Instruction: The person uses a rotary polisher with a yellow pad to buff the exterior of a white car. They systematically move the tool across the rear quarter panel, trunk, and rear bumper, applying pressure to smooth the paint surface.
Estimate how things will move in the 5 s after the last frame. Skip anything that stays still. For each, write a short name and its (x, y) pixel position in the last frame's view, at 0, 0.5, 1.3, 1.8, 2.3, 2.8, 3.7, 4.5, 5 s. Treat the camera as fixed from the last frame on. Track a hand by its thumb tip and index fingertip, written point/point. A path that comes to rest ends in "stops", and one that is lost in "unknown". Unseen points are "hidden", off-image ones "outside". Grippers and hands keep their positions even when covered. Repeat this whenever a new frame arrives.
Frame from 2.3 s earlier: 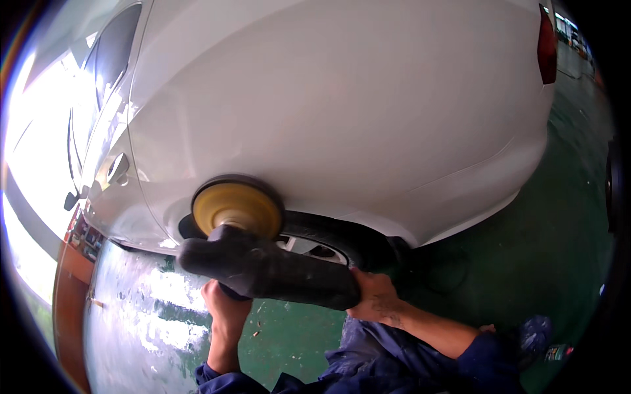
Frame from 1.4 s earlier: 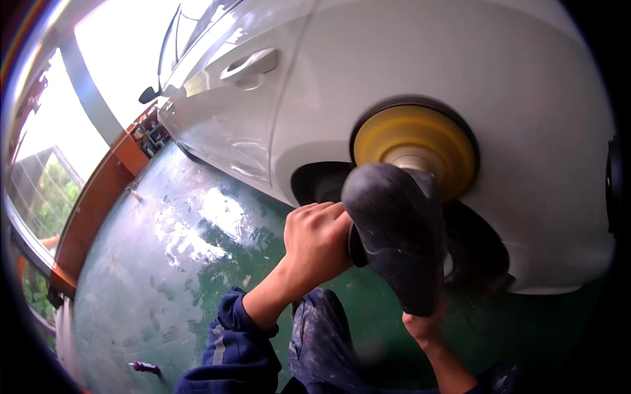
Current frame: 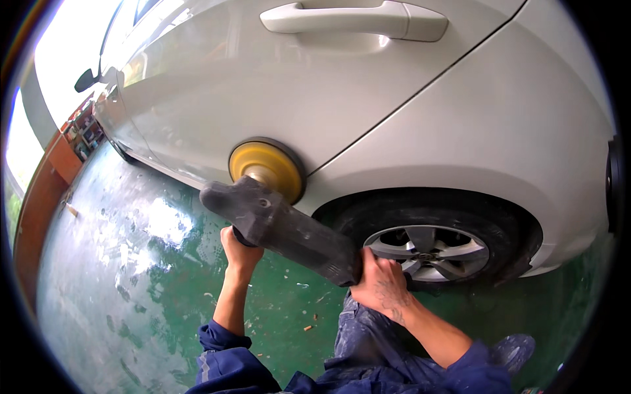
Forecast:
black rotary polisher with yellow pad: (281, 225) (275, 215) (298, 186) (344, 205) (382, 214) (517, 162) (488, 26) outside (589, 95)
left hand: (262, 228)/(258, 224) (259, 218)/(253, 215) (268, 188)/(261, 181) (310, 213)/(297, 209) (343, 226)/(330, 221) (466, 171)/(448, 162) outside outside (510, 18)/(495, 6)
right hand: (356, 277)/(364, 258) (348, 269)/(356, 251) (374, 287)/(400, 260) (398, 312)/(423, 286) (427, 326)/(450, 288) (487, 312)/(510, 270) (482, 218)/(489, 212) (230, 47)/(286, 69) (563, 255)/(563, 258)

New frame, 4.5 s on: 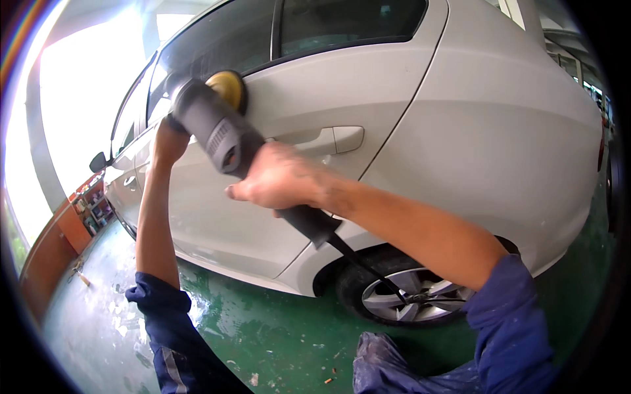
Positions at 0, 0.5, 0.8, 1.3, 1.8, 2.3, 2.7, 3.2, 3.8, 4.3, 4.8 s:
black rotary polisher with yellow pad: (225, 138) (477, 127) (463, 206) (389, 272) (295, 311) (292, 317) (329, 305) (395, 283) (451, 271) (309, 294) (410, 256)
left hand: (196, 120)/(190, 117) (398, 109)/(390, 102) (419, 216)/(413, 211) (368, 291)/(357, 288) (293, 316)/(290, 316) (290, 320)/(287, 321) (320, 310)/(316, 310) (384, 298)/(380, 291) (424, 294)/(421, 287) (293, 297)/(293, 290) (388, 268)/(370, 260)
right hand: (237, 188)/(267, 195) (490, 255)/(498, 257) (477, 304)/(482, 291) (438, 330)/(443, 303) (351, 327)/(351, 318) (339, 334)/(339, 324) (393, 334)/(401, 318) (448, 326)/(453, 301) (447, 322)/(451, 305) (371, 328)/(383, 309) (434, 336)/(446, 308)

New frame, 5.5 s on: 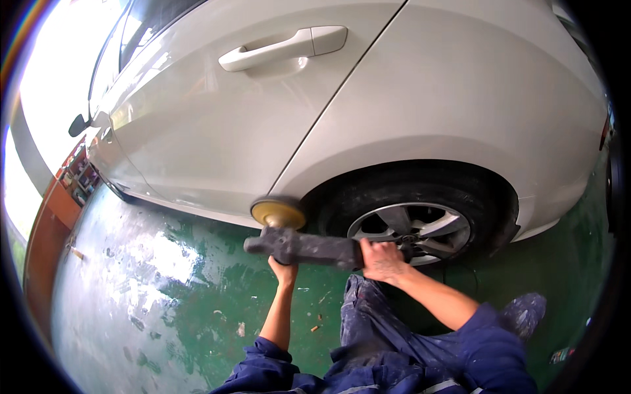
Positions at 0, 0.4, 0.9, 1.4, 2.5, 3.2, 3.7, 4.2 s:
black rotary polisher with yellow pad: (298, 244) (304, 246) (439, 208) (435, 229) (413, 175) (424, 156) (467, 139) (536, 158)
left hand: (298, 252)/(290, 246) (291, 252)/(282, 247) (439, 212)/(440, 211) (445, 222)/(447, 216) (406, 176)/(409, 164) (406, 174)/(411, 154) (457, 158)/(453, 144) (549, 159)/(545, 146)
right hand: (374, 264)/(372, 248) (374, 275)/(376, 256) (411, 259)/(420, 244) (431, 262)/(425, 252) (443, 250)/(441, 235) (471, 232)/(469, 223) (509, 228)/(504, 218) (558, 230)/(554, 218)

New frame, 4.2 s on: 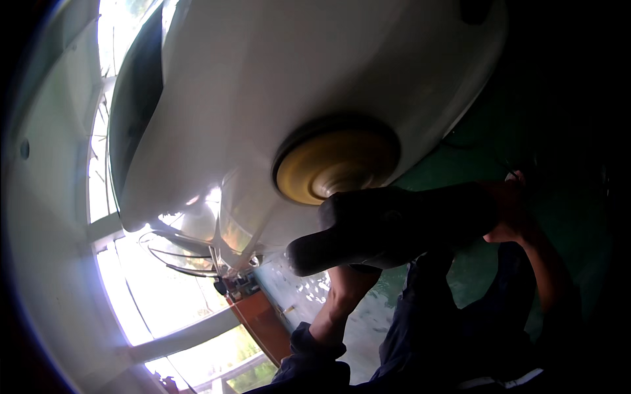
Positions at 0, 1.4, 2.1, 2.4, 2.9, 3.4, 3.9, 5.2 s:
black rotary polisher with yellow pad: (380, 222) (365, 218) (265, 282) (247, 269) (279, 241) (251, 246) (207, 253) (392, 143)
left hand: (384, 247)/(373, 229) (351, 256)/(324, 228) (264, 285)/(249, 279) (248, 271)/(231, 265) (261, 261)/(250, 257) (238, 264)/(221, 255) (206, 260)/(191, 255) (338, 201)/(310, 203)
right hand: (476, 228)/(472, 204) (477, 260)/(480, 238) (328, 293)/(328, 278) (334, 279)/(328, 264) (364, 273)/(353, 250) (347, 275)/(339, 253) (285, 284)/(284, 263) (496, 263)/(494, 246)

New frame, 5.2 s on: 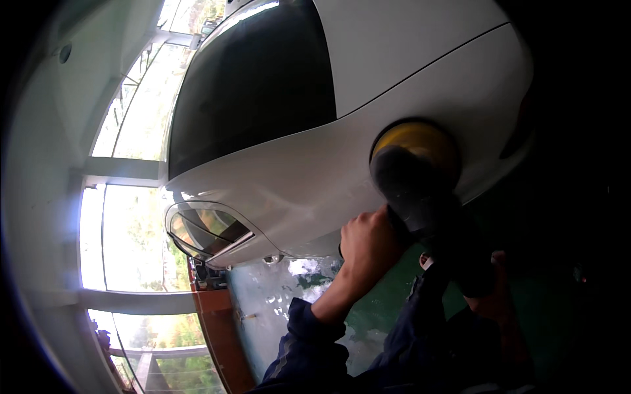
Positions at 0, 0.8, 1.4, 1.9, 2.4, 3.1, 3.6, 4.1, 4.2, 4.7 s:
black rotary polisher with yellow pad: (426, 207) (367, 251) (390, 257) (363, 265) (409, 253) (392, 312) (354, 372) (348, 342) (352, 339) (349, 359)
left hand: (401, 225)/(386, 223) (349, 261)/(341, 255) (384, 265)/(374, 253) (350, 271)/(342, 257) (398, 269)/(393, 258) (374, 316)/(360, 296) (337, 316)/(312, 296) (315, 325)/(289, 300) (317, 323)/(291, 298) (319, 343)/(280, 321)
right hand: (460, 288)/(461, 279) (432, 298)/(434, 281) (451, 288)/(452, 270) (425, 293)/(428, 280) (464, 279)/(466, 264) (479, 317)/(485, 283) outside/(422, 342) (450, 375)/(477, 368) (451, 373)/(474, 370) (459, 375)/(469, 380)

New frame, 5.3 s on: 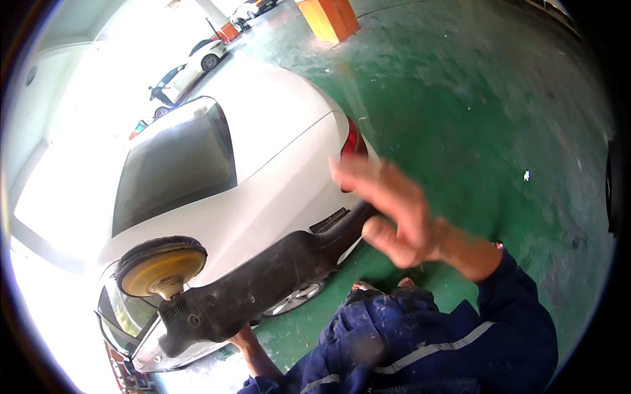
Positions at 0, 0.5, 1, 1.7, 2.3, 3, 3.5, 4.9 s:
black rotary polisher with yellow pad: (246, 286) (251, 320) (224, 277) (224, 277) (204, 265) (138, 229) (142, 242) (276, 279)
left hand: (222, 301)/(195, 299) (208, 297)/(187, 298) (205, 288)/(183, 289) (204, 287)/(178, 290) (175, 270)/(149, 274) (124, 243)/(92, 252) (127, 256)/(99, 261) (263, 295)/(257, 298)
right hand: (360, 222)/(342, 169) (285, 285)/(285, 255) (309, 255)/(289, 213) (319, 255)/(299, 211) (303, 230)/(280, 188) (264, 220)/(196, 148) (256, 207)/(198, 155) (332, 287)/(332, 276)

